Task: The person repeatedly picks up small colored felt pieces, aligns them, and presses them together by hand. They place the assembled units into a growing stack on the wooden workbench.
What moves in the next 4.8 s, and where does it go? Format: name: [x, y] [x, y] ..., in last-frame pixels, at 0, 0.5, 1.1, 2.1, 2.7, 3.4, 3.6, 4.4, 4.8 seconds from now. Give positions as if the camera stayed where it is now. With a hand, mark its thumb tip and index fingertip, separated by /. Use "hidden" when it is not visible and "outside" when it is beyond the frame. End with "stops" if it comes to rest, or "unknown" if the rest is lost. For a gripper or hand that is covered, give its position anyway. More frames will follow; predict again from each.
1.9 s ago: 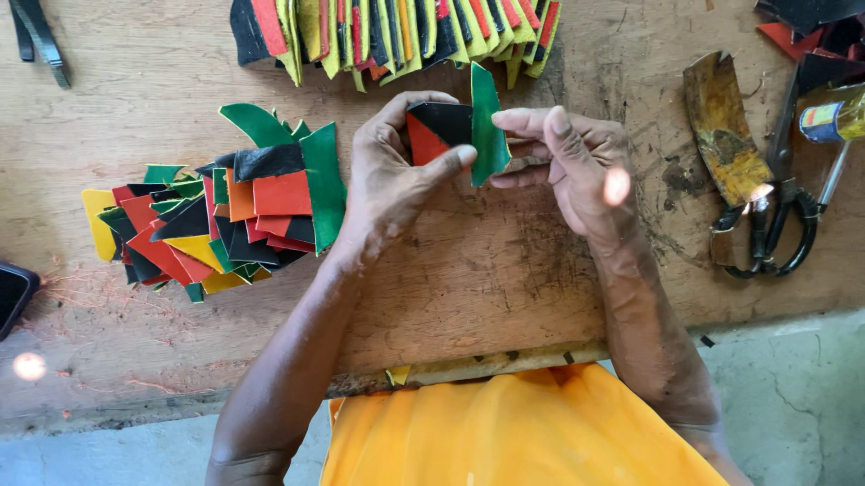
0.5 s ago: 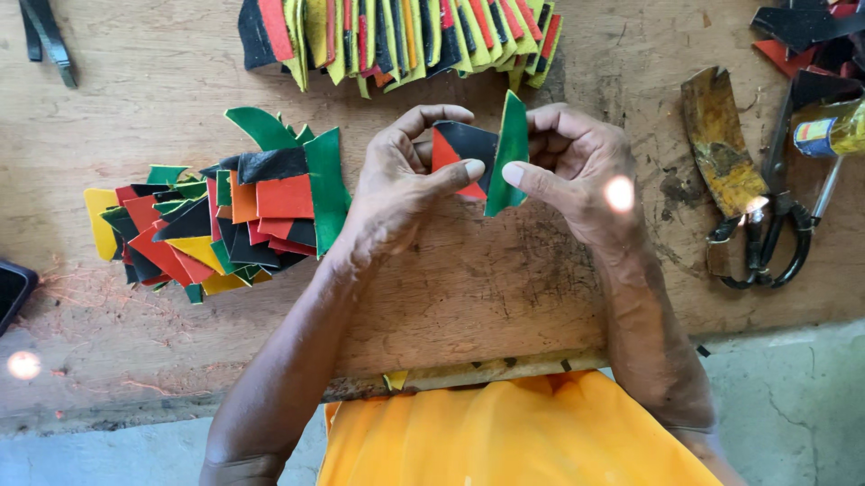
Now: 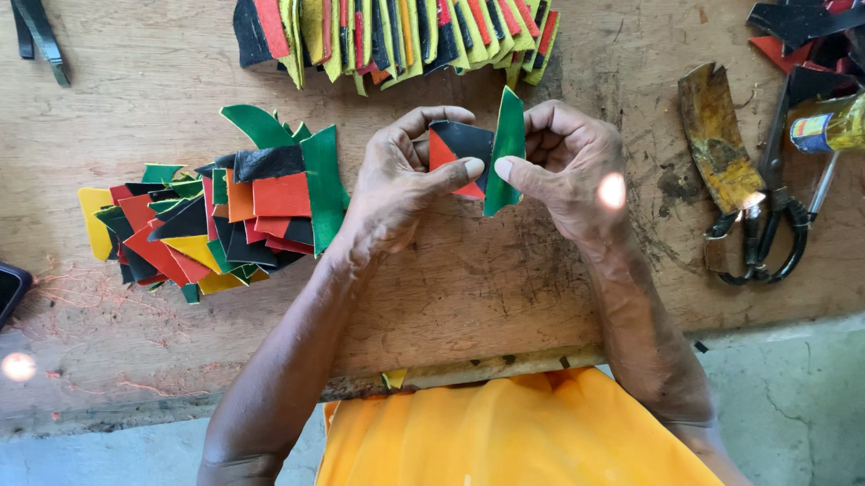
black and red diagonally split piece: [458, 154] [456, 166] [460, 183] [458, 197] [452, 156] [450, 183] [453, 188] [452, 179] [440, 168]
long pointed green piece: [506, 151] [503, 160] [502, 163] [499, 181] [496, 145] [484, 159] [487, 162] [488, 155] [476, 123]
small flat black blade: hidden hidden hidden hidden hidden [550, 133] [550, 133] [484, 197] hidden
left hand: [481, 168]/[471, 117] [480, 175]/[480, 136] [471, 157]/[468, 123] [474, 174]/[473, 140] [474, 168]/[454, 99] [463, 130]/[459, 129] [469, 142]/[454, 115] [476, 271]/[457, 211] [465, 267]/[451, 214]
right hand: [502, 164]/[513, 137] [499, 173]/[503, 146] [500, 158]/[503, 137] [493, 171]/[494, 159] [498, 169]/[498, 149] [478, 186]/[473, 156] [495, 178]/[488, 148] [489, 203]/[492, 192] [456, 175]/[462, 171]

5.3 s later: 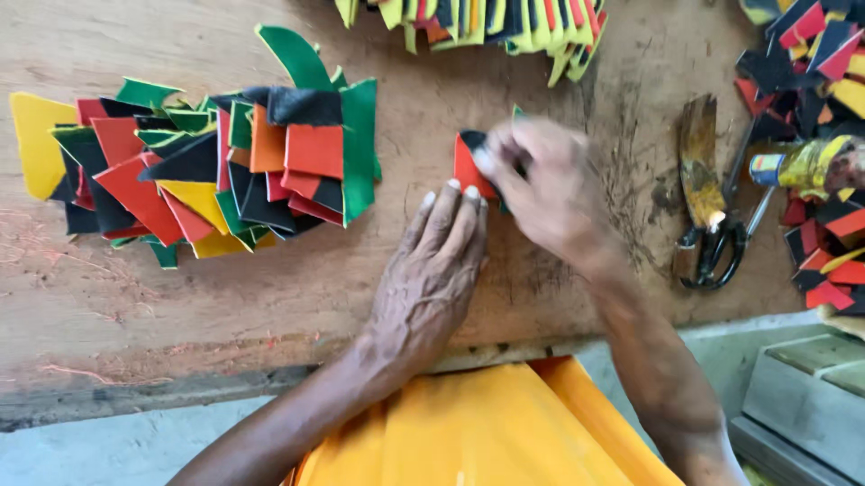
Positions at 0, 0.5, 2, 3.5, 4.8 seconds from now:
long pointed green piece: [518, 116] [518, 160] hidden hidden [524, 172]
right hand: [488, 162]/[502, 162] [536, 185]/[540, 176] [465, 147]/[477, 144] [476, 156]/[493, 156] [492, 100]/[506, 111]

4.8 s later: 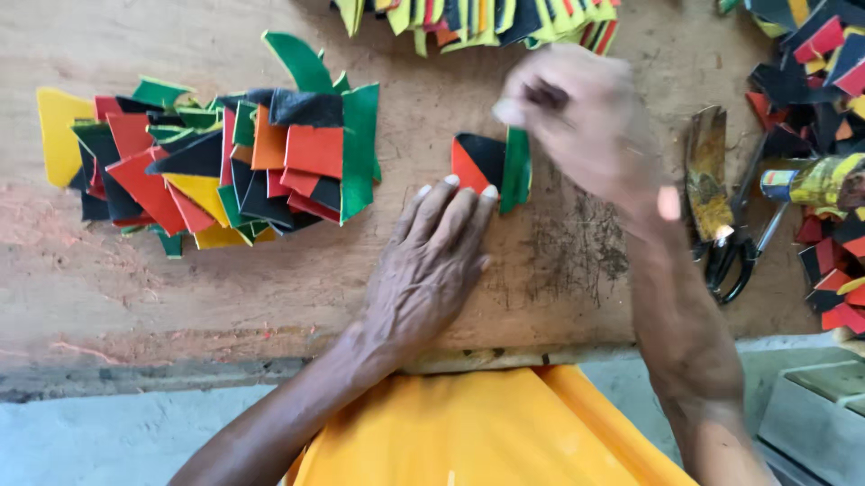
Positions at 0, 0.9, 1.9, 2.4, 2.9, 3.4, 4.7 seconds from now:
black and red diagonally split piece: [477, 162] [474, 171] [484, 167] [492, 170] [485, 179] [492, 178] [481, 172]
long pointed green piece: [516, 169] [513, 174] [518, 156] [523, 162] [517, 166] [530, 156] [520, 149]
left hand: [482, 257]/[484, 191] [484, 258]/[482, 187] [488, 242]/[489, 178] [482, 227]/[493, 176] [481, 186]/[473, 148] [477, 145]/[466, 134] [465, 151]/[458, 123]
right hand: [483, 96]/[497, 107] [486, 104]/[505, 105] [532, 194]/[547, 187] [538, 118]/[554, 123] [561, 195]/[606, 138] [538, 209]/[543, 152] [533, 189]/[542, 157]

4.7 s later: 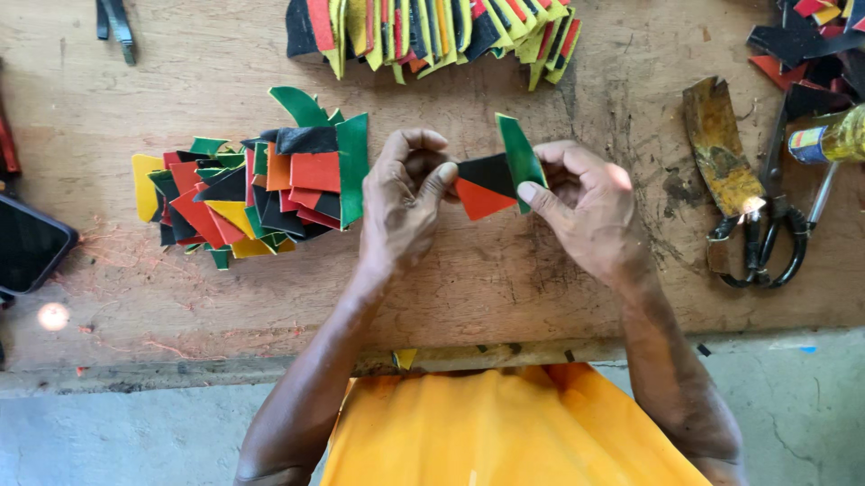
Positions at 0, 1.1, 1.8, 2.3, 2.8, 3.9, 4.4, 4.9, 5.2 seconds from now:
black and red diagonally split piece: [485, 185] [353, 191] [330, 191] stops
long pointed green piece: [522, 159] [390, 174] [367, 177] stops
red square piece with black band: hidden hidden hidden hidden [614, 52] [601, 58] [694, 28] [518, 119] [507, 140]
short green piece with yellow backing: hidden hidden hidden hidden hidden hidden [732, 30] [519, 160] [537, 184]
left hand: [452, 166]/[443, 144] [462, 254]/[467, 209] [467, 239]/[476, 211] [592, 43]/outside [579, 101]/[604, 5] [574, 86]/[588, 10] [627, 89]/outside [508, 124]/[520, 97] [501, 124]/[512, 94]
right hand: [524, 191]/[529, 161] [389, 169]/[402, 155] [384, 132]/[389, 110] [587, 65]/[621, 36] [603, 69]/[626, 26] [621, 58]/[619, 37] [720, 31]/[735, 31] [525, 157]/[521, 136] [539, 196]/[545, 195]

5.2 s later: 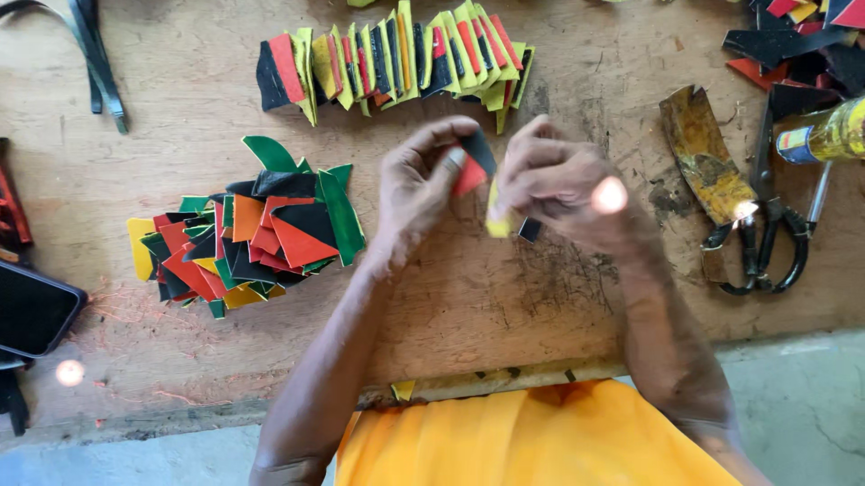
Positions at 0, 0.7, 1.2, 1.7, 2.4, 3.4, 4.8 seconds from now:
red square piece with black band: [472, 163] [444, 146] [445, 149] [446, 150] [447, 167] [444, 181] [443, 170]
short green piece with yellow backing: [497, 207] [503, 140] [492, 148] [487, 151] [492, 168] [485, 185] [486, 168]
left hand: [464, 150]/[470, 119] [445, 142]/[456, 126] [451, 147]/[459, 127] [450, 150]/[460, 129] [460, 160]/[469, 153] [459, 168]/[464, 171] [464, 170]/[462, 139]
right hand: [502, 218]/[506, 216] [510, 144]/[514, 104] [495, 156]/[501, 113] [493, 160]/[499, 113] [496, 157]/[502, 129] [484, 165]/[490, 145] [486, 166]/[487, 161]

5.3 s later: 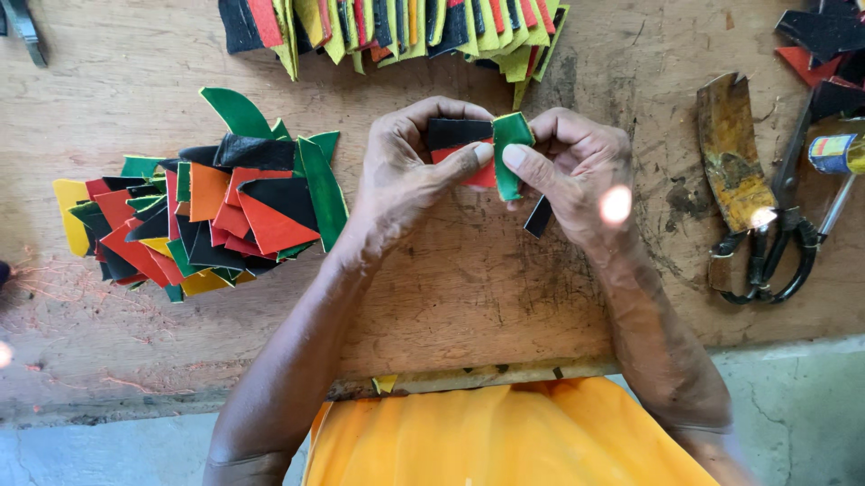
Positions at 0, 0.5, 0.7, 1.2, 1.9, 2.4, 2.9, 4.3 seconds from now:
red square piece with black band: [462, 150] [459, 126] [459, 120] [457, 120] [456, 120] [462, 122] [457, 118] [471, 158]
short green piece with yellow backing: [512, 154] [511, 131] [510, 125] [509, 125] [508, 122] [508, 123] [507, 124] [517, 162]
left hand: [491, 148]/[488, 116] [481, 145]/[478, 108] [478, 149]/[478, 110] [480, 147]/[478, 117] [478, 144]/[478, 111] [484, 143]/[479, 104] [485, 149]/[473, 103] [481, 141]/[474, 109]
right hand: [511, 150]/[512, 145] [509, 157]/[512, 164] [508, 155]/[512, 163] [508, 155]/[508, 162] [502, 154]/[505, 161] [502, 143]/[500, 151] [505, 151]/[498, 160] [520, 150]/[515, 161]

